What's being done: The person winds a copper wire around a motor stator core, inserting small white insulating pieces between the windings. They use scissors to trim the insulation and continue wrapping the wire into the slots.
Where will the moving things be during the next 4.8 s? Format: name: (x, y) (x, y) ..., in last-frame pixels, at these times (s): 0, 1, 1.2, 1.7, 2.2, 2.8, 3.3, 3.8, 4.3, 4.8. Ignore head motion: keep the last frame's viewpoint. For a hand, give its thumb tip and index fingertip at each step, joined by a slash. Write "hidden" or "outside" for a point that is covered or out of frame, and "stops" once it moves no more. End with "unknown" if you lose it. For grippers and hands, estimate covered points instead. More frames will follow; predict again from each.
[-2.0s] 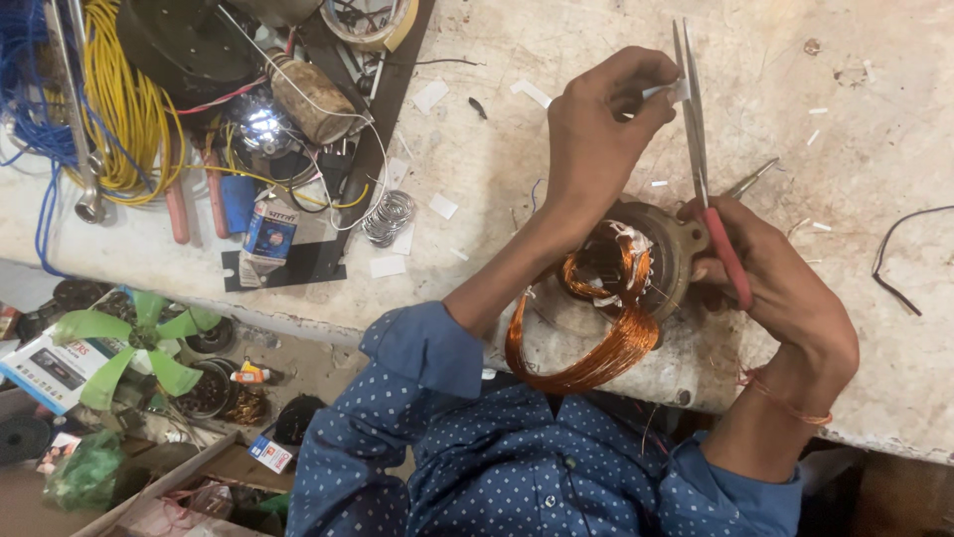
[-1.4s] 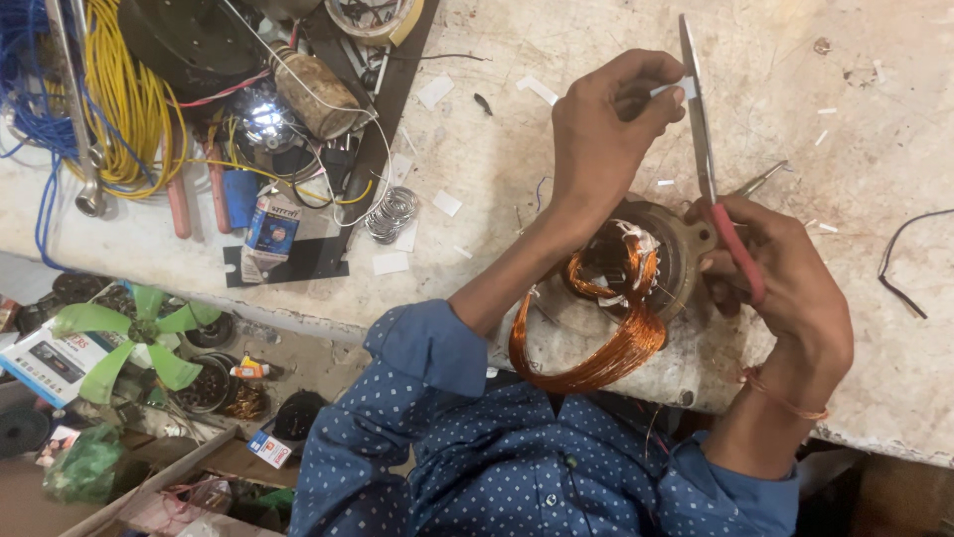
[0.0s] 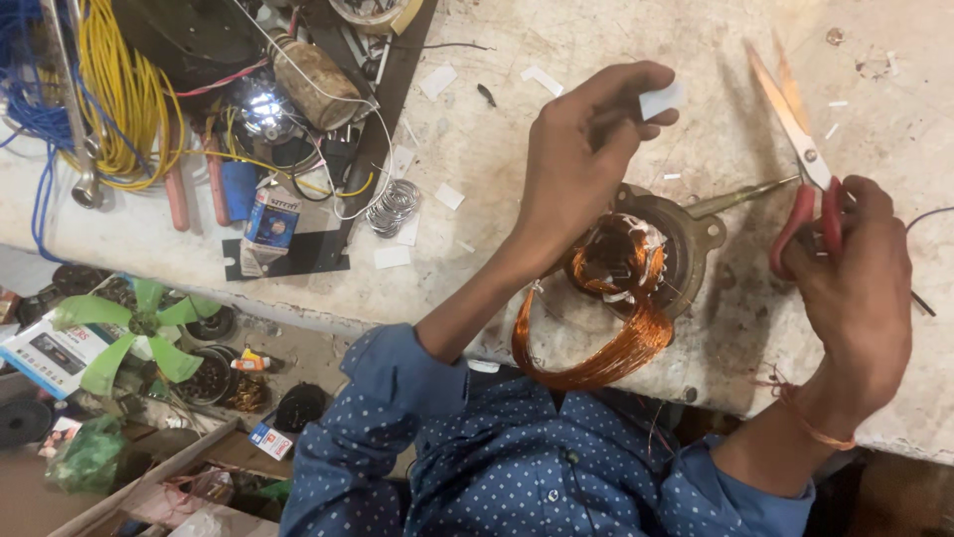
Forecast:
red-handled scissors: (811, 167) (772, 146) stops
small white insulating piece: (660, 101) (693, 193) (685, 206) (637, 225) hidden hidden hidden hidden hidden hidden
metal motor stator: (641, 258) (641, 258) (641, 258) (641, 258) (625, 246) (632, 236) (636, 232) (633, 233) (631, 238) (647, 231)
left hand: (624, 124)/(666, 77) (679, 209)/(689, 177) (674, 225)/(681, 185) (630, 226)/(631, 202) (585, 260)/(589, 239) (591, 253)/(591, 245) (592, 263)/(587, 255) (595, 251)/(597, 237) (598, 253)/(600, 231) (611, 270)/(601, 252)
right hand: (786, 241)/(837, 195) (696, 187)/(708, 162) (697, 197)/(706, 172) (659, 225)/(690, 188) (638, 220)/(653, 193) (648, 215)/(658, 197) (648, 212)/(657, 197) (650, 206)/(660, 202) (654, 207)/(662, 202) (658, 210)/(663, 201)

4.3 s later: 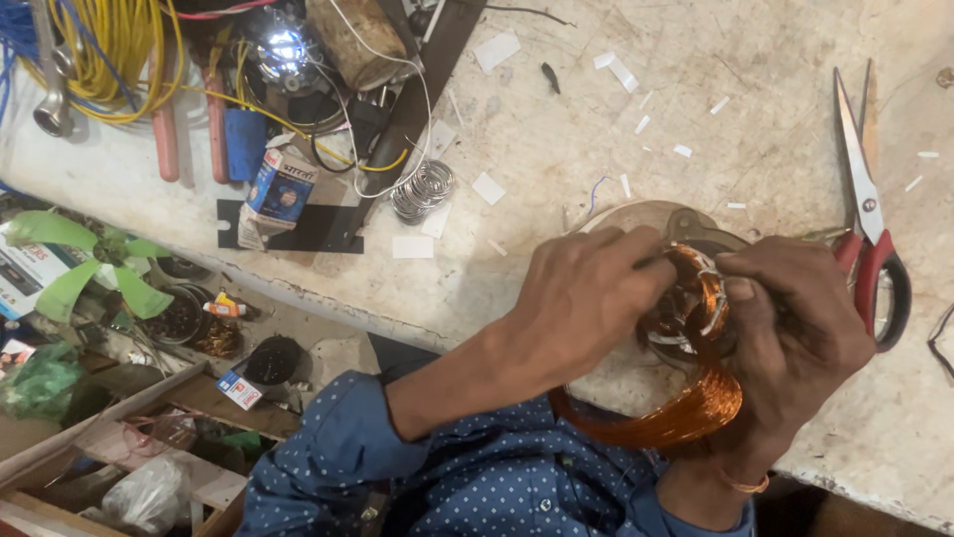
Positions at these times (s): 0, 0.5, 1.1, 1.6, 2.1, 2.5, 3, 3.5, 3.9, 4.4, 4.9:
copper wire coil: (662, 415) (662, 415) (662, 415) (662, 415) (662, 415) (662, 415) (662, 415) (677, 384) (621, 316) (563, 322) (571, 324)
left hand: (646, 298)/(654, 275) (655, 317)/(648, 296) (657, 306)/(646, 296) (677, 295)/(672, 273) (628, 310)/(641, 286) (621, 319)/(612, 309) (630, 340)/(652, 307) (695, 467)/(685, 317) (612, 351)/(650, 293) (566, 384)/(594, 322) (579, 404)/(602, 331)
right hand: (727, 265)/(737, 261) (731, 269)/(739, 260) (730, 265)/(738, 260) (736, 263)/(739, 258) (738, 265)/(741, 261) (741, 265)/(744, 258) (821, 322)/(799, 254) (779, 322)/(760, 297) (761, 327)/(764, 303) (768, 341)/(783, 325) (707, 334)/(713, 306)

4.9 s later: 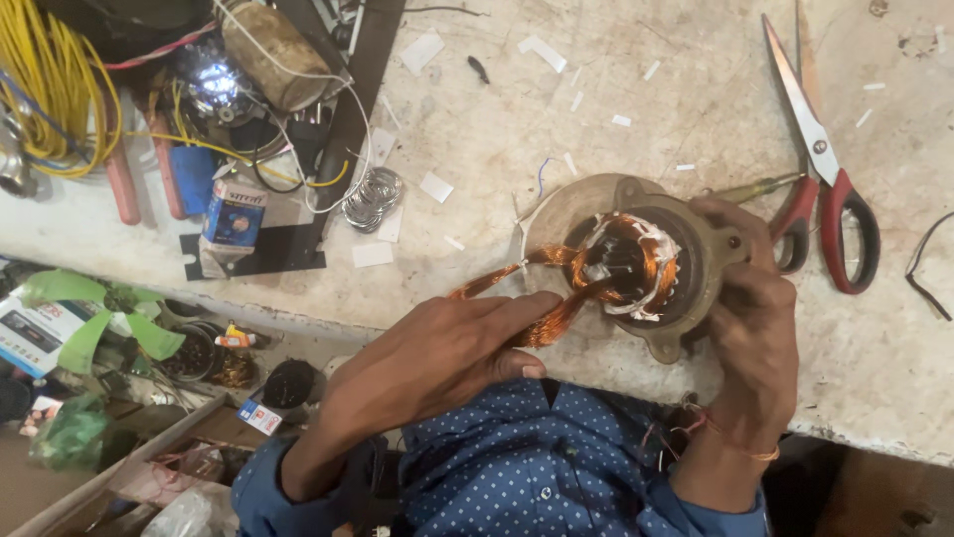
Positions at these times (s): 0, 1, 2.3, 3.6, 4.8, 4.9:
copper wire coil: (529, 298) (522, 359) (540, 264) (544, 258) (496, 309) (485, 312)
left hand: (538, 373)/(556, 300) (625, 330)/(593, 281) (530, 295)/(501, 315) (545, 294)/(528, 251) (572, 239)/(610, 164) (576, 240)/(655, 156)
right hand: (673, 291)/(673, 262) (647, 293)/(644, 229) (676, 278)/(658, 226) (664, 275)/(650, 230) (684, 282)/(679, 241) (680, 282)/(677, 236)

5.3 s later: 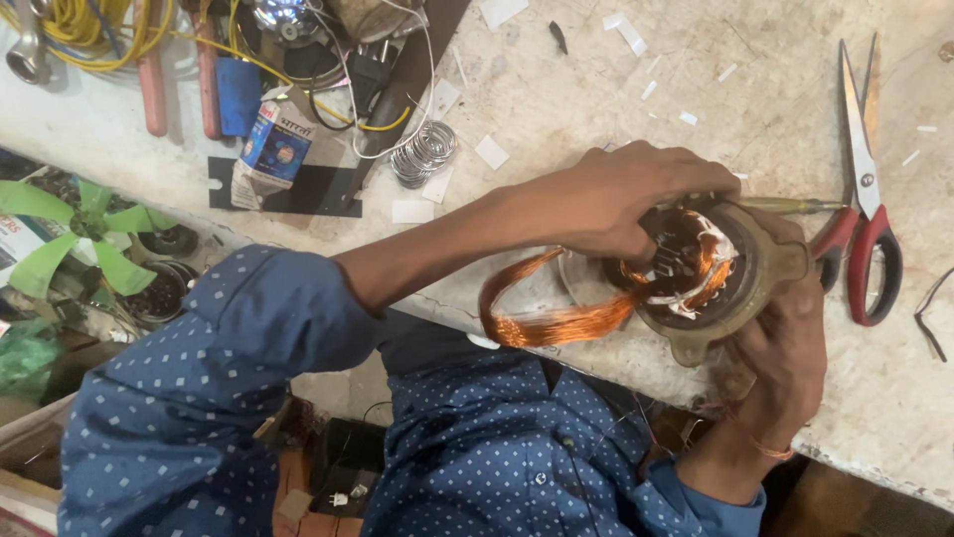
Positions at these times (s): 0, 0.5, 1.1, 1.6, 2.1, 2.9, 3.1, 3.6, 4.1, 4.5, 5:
metal motor stator: (710, 268) (705, 268) (712, 274) (709, 273) (701, 300) (732, 193) (729, 222) (703, 259) (683, 265) stops
copper wire coil: (549, 306) (546, 292) (561, 322) (556, 320) (552, 325) (575, 172) (575, 187) (557, 174) (526, 189) (534, 187) (527, 181)
left hand: (634, 251)/(726, 181) (629, 259)/(729, 184) (611, 283)/(639, 270) (657, 266)/(709, 212) (687, 242)/(757, 229) (760, 289)/(809, 273) (742, 281)/(813, 317) (640, 267)/(661, 237) (587, 261)/(612, 244) (587, 263)/(607, 251) (594, 255)/(612, 248)
right hand: (707, 283)/(728, 222) (709, 288)/(725, 229) (711, 293)/(728, 227) (714, 284)/(723, 231) (722, 297)/(729, 259) (781, 236)/(791, 208) (773, 248)/(777, 218) (769, 246)/(745, 217) (720, 249)/(717, 221) (710, 253)/(718, 222) (672, 259)/(717, 219)

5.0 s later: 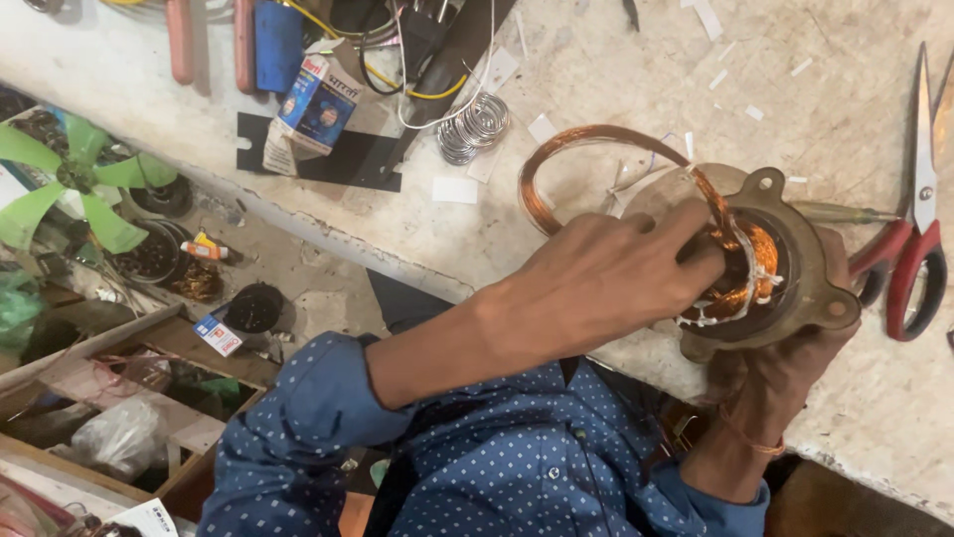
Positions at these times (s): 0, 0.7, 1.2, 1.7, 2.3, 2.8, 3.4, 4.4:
metal motor stator: (750, 268) (752, 270) (751, 269) (748, 268) (718, 264) (726, 263) (717, 268) (706, 273)
copper wire coil: (611, 172) (601, 177) (604, 171) (599, 176) (573, 163) (592, 153) (593, 152) (578, 170)
left hand: (655, 255)/(676, 249) (678, 252)/(685, 244) (664, 251)/(688, 242) (647, 252)/(663, 248) (621, 237)/(650, 237) (650, 239)/(634, 247) (651, 248)/(647, 246) (636, 261)/(643, 252)
right hand: (734, 265)/(785, 226) (780, 256)/(784, 226) (773, 252)/(780, 225) (741, 243)/(776, 222) (725, 251)/(756, 242) (720, 247)/(763, 243) (713, 250)/(744, 248) (716, 282)/(741, 270)

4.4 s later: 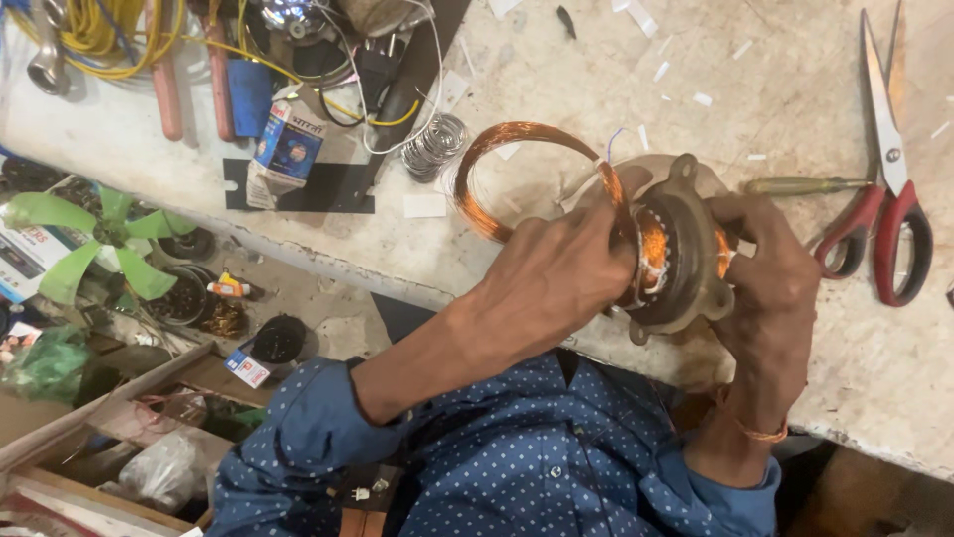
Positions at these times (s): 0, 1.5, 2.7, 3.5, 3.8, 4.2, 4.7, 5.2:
metal motor stator: (669, 254) (667, 251) (690, 248) (696, 249) (688, 249) stops
copper wire coil: (532, 169) (527, 179) (546, 180) (560, 179) (553, 177) stops
left hand: (598, 249)/(604, 239) (590, 260)/(596, 250) (608, 254)/(611, 240) (628, 245)/(623, 215) (622, 244)/(619, 211) (616, 243)/(616, 212) stops
right hand: (681, 261)/(701, 246) (675, 267)/(695, 242) (692, 242)/(719, 218) (698, 239)/(717, 207) (694, 233)/(716, 204) (695, 232)/(720, 210) (709, 240)/(725, 208) (707, 226)/(719, 193)

